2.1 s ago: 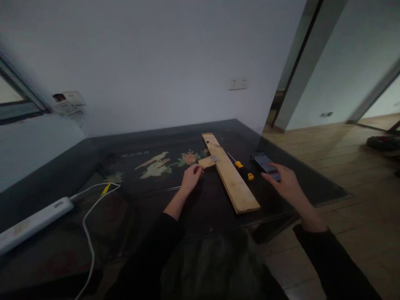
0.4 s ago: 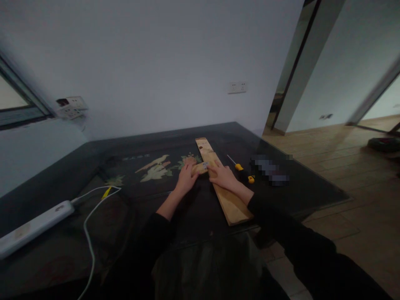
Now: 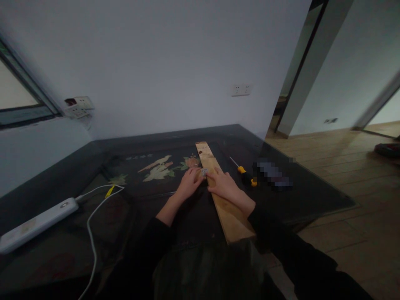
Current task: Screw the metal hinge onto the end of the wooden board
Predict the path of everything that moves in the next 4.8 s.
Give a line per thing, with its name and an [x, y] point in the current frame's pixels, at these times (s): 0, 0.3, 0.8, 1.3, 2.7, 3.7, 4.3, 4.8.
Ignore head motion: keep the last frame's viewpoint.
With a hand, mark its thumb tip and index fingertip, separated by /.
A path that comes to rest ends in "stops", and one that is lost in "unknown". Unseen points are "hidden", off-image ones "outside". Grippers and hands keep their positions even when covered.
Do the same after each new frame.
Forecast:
right hand: [209, 188]/[207, 173] [205, 192]/[204, 177] [202, 171]/[201, 169] [202, 174]/[201, 173] [206, 172]/[202, 172] stops

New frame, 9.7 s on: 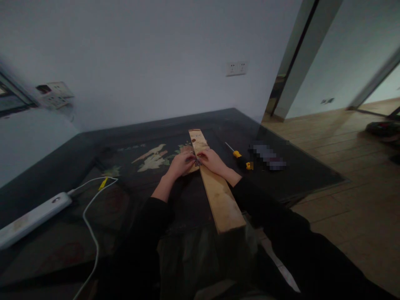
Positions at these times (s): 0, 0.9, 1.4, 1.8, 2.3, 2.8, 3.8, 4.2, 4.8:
left hand: [194, 161]/[196, 159] [195, 158]/[195, 159] [195, 157]/[193, 161] [194, 161]/[196, 160] [194, 158]/[195, 160] [184, 152]/[185, 153] [147, 172]/[147, 170] [151, 165]/[153, 163] [198, 174]/[196, 160]

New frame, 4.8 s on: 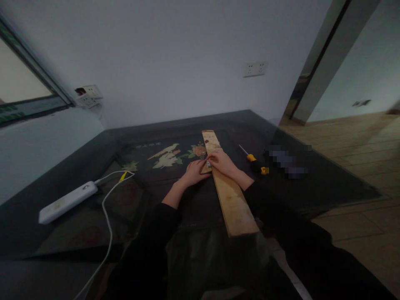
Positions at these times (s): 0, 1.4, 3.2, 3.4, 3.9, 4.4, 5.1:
small wooden piece: [204, 168] [203, 168] [153, 165] [154, 163] stops
left hand: [210, 174]/[209, 160] [209, 174]/[207, 162] [157, 165]/[151, 162] [159, 164]/[153, 159] [155, 163]/[153, 163] [156, 160]/[155, 156] [207, 169]/[208, 170]

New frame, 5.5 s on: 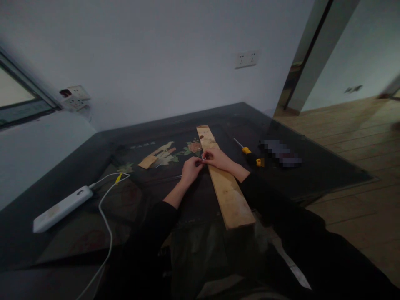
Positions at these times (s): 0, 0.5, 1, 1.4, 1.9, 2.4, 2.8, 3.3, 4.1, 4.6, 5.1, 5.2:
small metal bolt: hidden hidden hidden hidden hidden [202, 156] [200, 154] hidden hidden hidden [158, 171] [158, 171]
left hand: [202, 164]/[203, 163] [201, 165]/[203, 165] [204, 165]/[202, 155] [204, 165]/[204, 159] [201, 161]/[204, 160] [202, 160]/[203, 159] [203, 159]/[202, 153] [155, 169]/[156, 166] [163, 168]/[164, 165] [160, 170]/[161, 170] [194, 157]/[194, 155] [197, 156]/[197, 154]
right hand: [203, 162]/[204, 160] [203, 162]/[203, 161] [203, 162]/[204, 161] [203, 161]/[204, 161] [202, 159]/[204, 158] [203, 155]/[205, 153] [199, 155]/[203, 156] [203, 153]/[205, 157] [205, 151]/[206, 155] [205, 151]/[206, 156] [208, 148]/[208, 151] [209, 148]/[208, 151]

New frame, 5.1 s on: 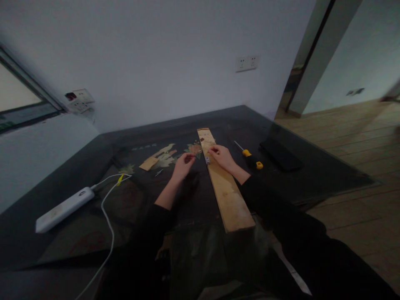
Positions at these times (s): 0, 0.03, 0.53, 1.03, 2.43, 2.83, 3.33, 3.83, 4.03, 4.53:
left hand: [194, 159]/[194, 158] [197, 159]/[197, 157] [205, 159]/[205, 159] [206, 157]/[208, 158] [212, 164]/[206, 152] [211, 165]/[206, 152] [211, 164]/[207, 152] [212, 164]/[211, 152] [212, 165]/[213, 154] [214, 167]/[214, 153]

